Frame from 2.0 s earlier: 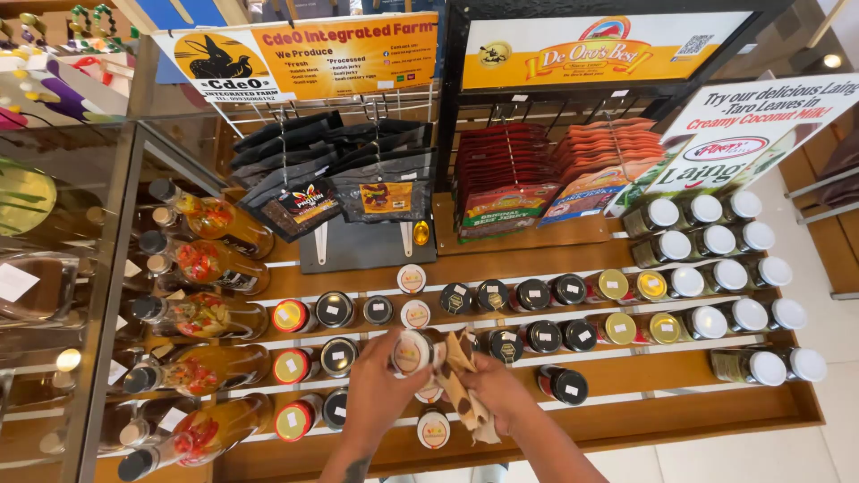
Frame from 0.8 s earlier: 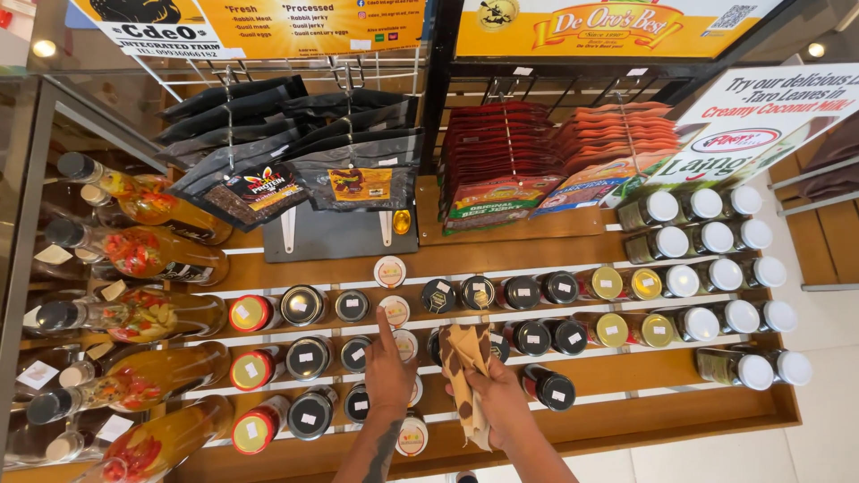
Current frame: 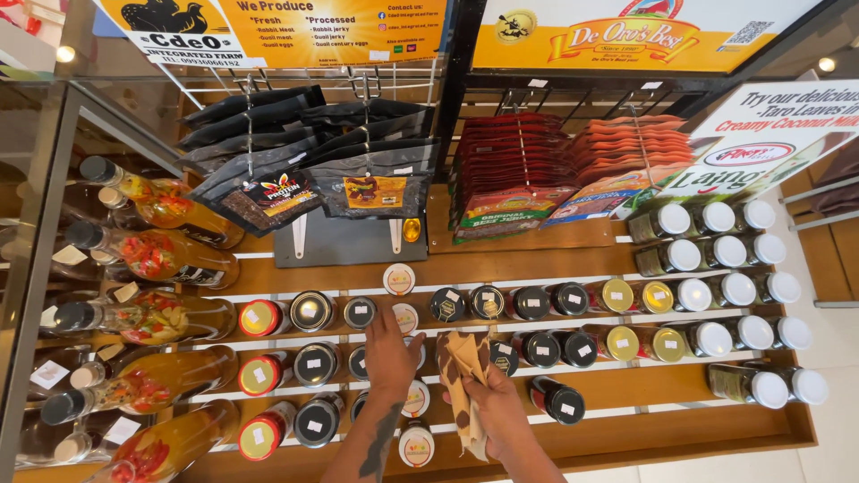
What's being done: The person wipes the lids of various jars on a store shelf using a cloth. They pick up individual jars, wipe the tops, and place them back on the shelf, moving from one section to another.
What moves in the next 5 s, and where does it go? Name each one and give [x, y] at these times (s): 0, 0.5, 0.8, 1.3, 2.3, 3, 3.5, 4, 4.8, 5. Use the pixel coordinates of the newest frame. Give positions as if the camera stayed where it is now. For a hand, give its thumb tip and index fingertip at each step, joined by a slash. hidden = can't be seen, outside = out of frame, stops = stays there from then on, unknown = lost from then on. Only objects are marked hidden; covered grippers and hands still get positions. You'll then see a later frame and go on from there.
tan cloth with brown spots: [463, 385] [451, 355] [448, 341] [404, 343] [468, 344] [476, 360] [475, 359] [471, 352] [386, 316] [425, 345]
small jar with white printed lid: [404, 318] [405, 314] [393, 321] [387, 365] [389, 327] [407, 313] [405, 307] [407, 315] stops
small jar with white printed lid: [399, 279] [399, 279] [399, 279] [399, 279] [399, 279] [399, 279] [399, 279] [409, 274] [381, 343] [382, 366]
left hand: [423, 337]/[390, 305] [416, 329]/[393, 301] [405, 334]/[380, 301] [397, 389]/[378, 339] [401, 342]/[377, 305] [422, 325]/[393, 297] [424, 314]/[393, 292] [424, 286]/[394, 256] [404, 364]/[378, 314] [409, 400]/[384, 337]
right hand: [465, 378]/[455, 363] [454, 354]/[448, 333] [448, 338]/[443, 312] [403, 324]/[387, 322] [479, 332]/[467, 322] [491, 343]/[478, 336] [488, 344]/[474, 338] [483, 343]/[473, 331] [426, 349]/[399, 332] [430, 328]/[412, 316]

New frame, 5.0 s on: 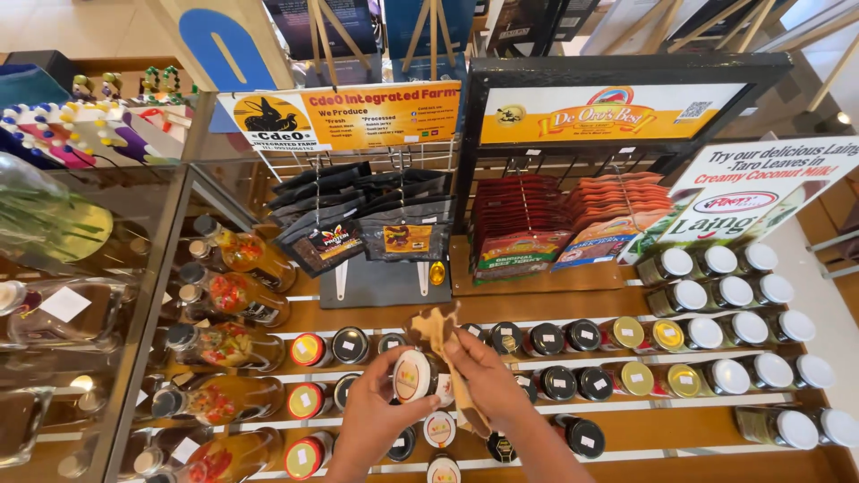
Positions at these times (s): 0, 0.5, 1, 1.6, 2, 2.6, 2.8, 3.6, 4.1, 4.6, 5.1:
tan cloth with brown spots: [447, 360] [442, 393] [413, 378] [426, 415] [469, 382] [484, 353] [472, 336] [468, 321] [470, 325] [483, 340] [465, 370]
small jar with white printed lid: [412, 376] [397, 385] [388, 394] [353, 407] [367, 377] [417, 339] [416, 319] [426, 313] [426, 314] [421, 316] [418, 314]
left hand: [434, 400]/[413, 351] [425, 401]/[393, 360] [414, 409]/[396, 371] [391, 418]/[368, 371] [401, 384]/[383, 345] [439, 350]/[418, 324] [435, 335]/[407, 300] [438, 333]/[422, 300] [439, 336]/[423, 303] [416, 320]/[408, 307] [402, 368]/[392, 325]
right hand: [451, 344]/[436, 336] [448, 361]/[432, 363] [416, 386]/[411, 359] [430, 377]/[419, 368] [482, 361]/[473, 349] [489, 330]/[478, 321] [478, 317]/[469, 307] [472, 305]/[464, 292] [475, 309]/[468, 295] [492, 325]/[486, 311] [481, 359]/[479, 341]

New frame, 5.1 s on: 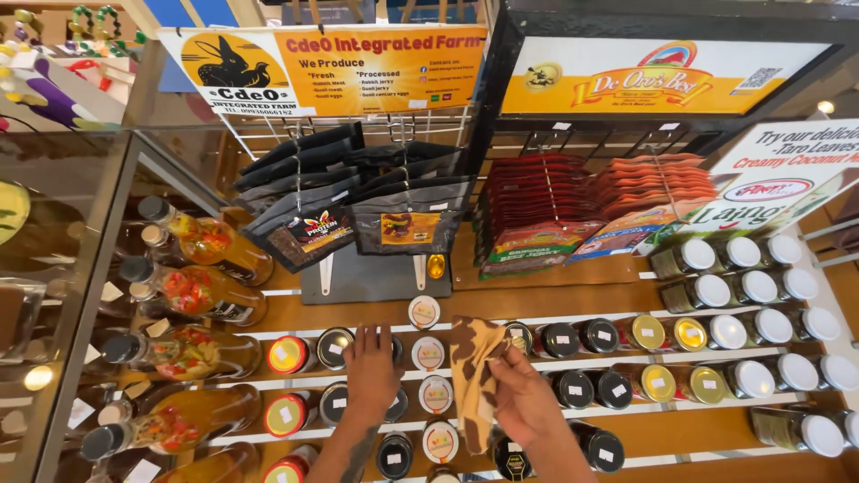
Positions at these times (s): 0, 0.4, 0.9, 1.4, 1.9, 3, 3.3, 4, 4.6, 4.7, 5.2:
tan cloth with brown spots: [474, 376] [458, 376] [394, 354] [435, 403] [456, 411] [457, 388] [448, 401] [459, 406] [471, 409] stops
small jar with black lid: [393, 350] [381, 350] [374, 381] [361, 391] [360, 407] [377, 348] [387, 346] [393, 347] hidden hidden hidden
left hand: [398, 370]/[386, 321] [378, 368]/[370, 330] [398, 404]/[378, 350] [393, 422]/[358, 362] [405, 442]/[355, 369] [390, 365]/[371, 320] [388, 368]/[382, 325] [398, 374]/[387, 328] [424, 323]/[421, 295] [428, 323]/[420, 298] [423, 319]/[408, 294]
right hand: [493, 363]/[489, 342] [475, 361]/[469, 341] [413, 371]/[405, 356] [441, 351]/[406, 357] [448, 338]/[414, 340] [471, 360]/[462, 358] [460, 372]/[449, 370] [471, 376]/[459, 374] [481, 383]/[468, 384] stops

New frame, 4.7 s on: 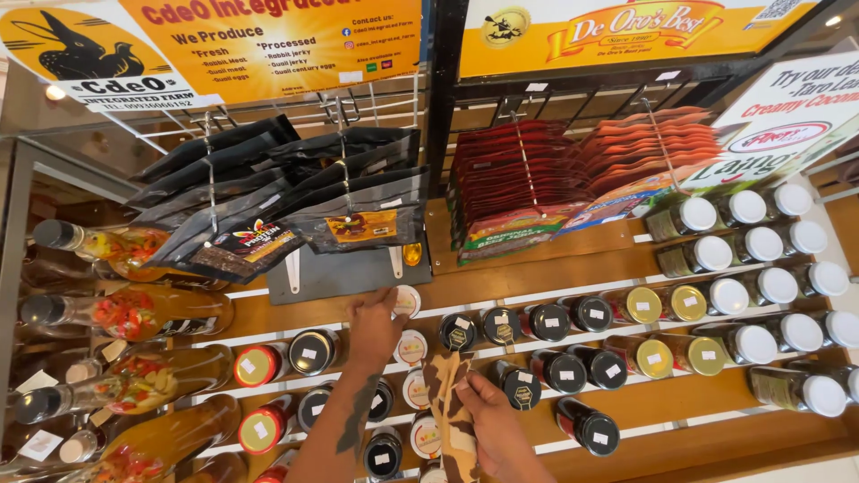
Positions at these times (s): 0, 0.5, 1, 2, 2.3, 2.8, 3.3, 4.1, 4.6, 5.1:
tan cloth with brown spots: [451, 411] [455, 411] [435, 429] [399, 415] [385, 435] [431, 420] [445, 426] [446, 435] [438, 447] [394, 454]
small jar with black lid: [377, 400] [377, 400] [373, 401] [365, 446] [331, 440] [354, 422] [372, 405] [363, 407] stops
small jar with black lid: [383, 455] [383, 455] [383, 455] [383, 455] [383, 455] [383, 455] [383, 455] [380, 459] [372, 460] outside
left hand: [405, 317]/[396, 291] [397, 317]/[380, 291] [383, 425]/[360, 376] outside/[361, 413] [355, 463]/[324, 399] [362, 439]/[344, 391] [375, 422]/[366, 388] [388, 478]/[375, 425] [379, 480]/[361, 431] outside/[376, 448]
right hand: [460, 382]/[447, 381] [464, 381]/[452, 381] [441, 399]/[428, 395] [404, 382]/[383, 400] [390, 399]/[376, 402] [440, 390]/[433, 386] [452, 398]/[443, 397] [452, 406]/[444, 402] [443, 424]/[433, 411] [390, 426]/[371, 436]

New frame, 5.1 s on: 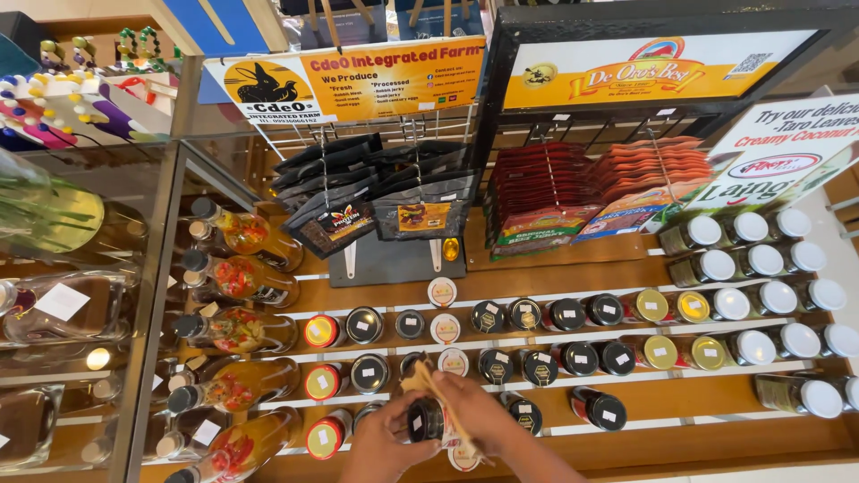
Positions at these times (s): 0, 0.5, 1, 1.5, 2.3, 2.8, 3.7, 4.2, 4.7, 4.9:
tan cloth with brown spots: [440, 400] [460, 408] [475, 386] [476, 395] [462, 400] [455, 401] [416, 407] [428, 377] [444, 380] [446, 381]
small jar with black lid: [424, 420] [409, 396] [423, 419] stops
left hand: [434, 444]/[424, 397] [417, 417]/[395, 371] [425, 442]/[419, 400] [423, 443]/[415, 402] [380, 396]/[355, 349] [367, 395]/[353, 348] [389, 401]/[356, 347] [373, 387]/[346, 341] [366, 395]/[364, 350] [364, 393]/[361, 347]
right hand: [439, 374]/[421, 386] [463, 377]/[453, 384] [489, 356]/[473, 360] [488, 363]/[473, 367] [473, 369]/[460, 373] [461, 370]/[447, 375] [428, 360]/[405, 368] [439, 347]/[429, 350] [456, 352]/[446, 353] [458, 352]/[447, 353]

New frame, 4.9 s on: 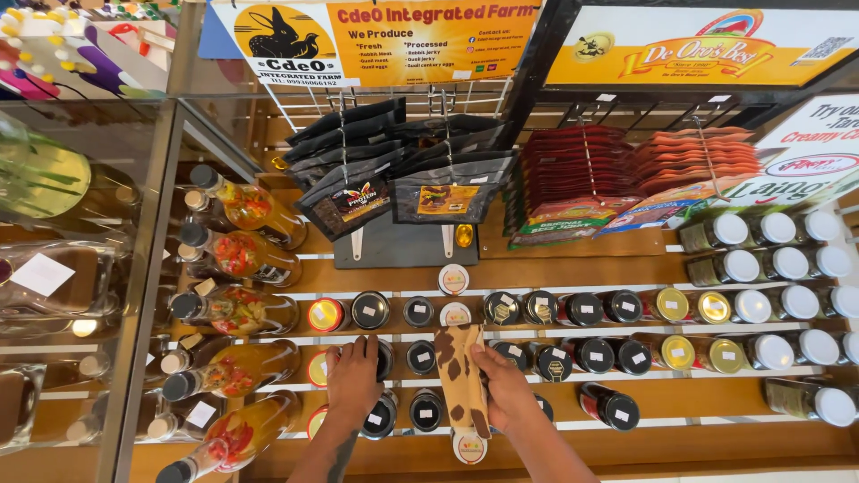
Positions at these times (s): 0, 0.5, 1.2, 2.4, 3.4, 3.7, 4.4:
tan cloth with brown spots: [462, 377] [458, 381] [461, 373] [407, 327] [439, 345] [449, 344] [461, 350]
wide jar with black lid: [370, 310] [370, 310] [382, 304] [381, 351] [373, 311] [379, 305] [380, 305]
left hand: [373, 383]/[372, 335] [380, 379]/[375, 332] [381, 322]/[378, 277] [388, 385]/[369, 323] [378, 331]/[367, 283] [379, 326]/[372, 281] [371, 315]/[373, 285]
right hand: [475, 348]/[463, 347] [472, 350]/[458, 352] [475, 346]/[460, 346] [419, 305]/[397, 323] [460, 319]/[446, 320] [469, 320]/[454, 320] [481, 323]/[467, 324]

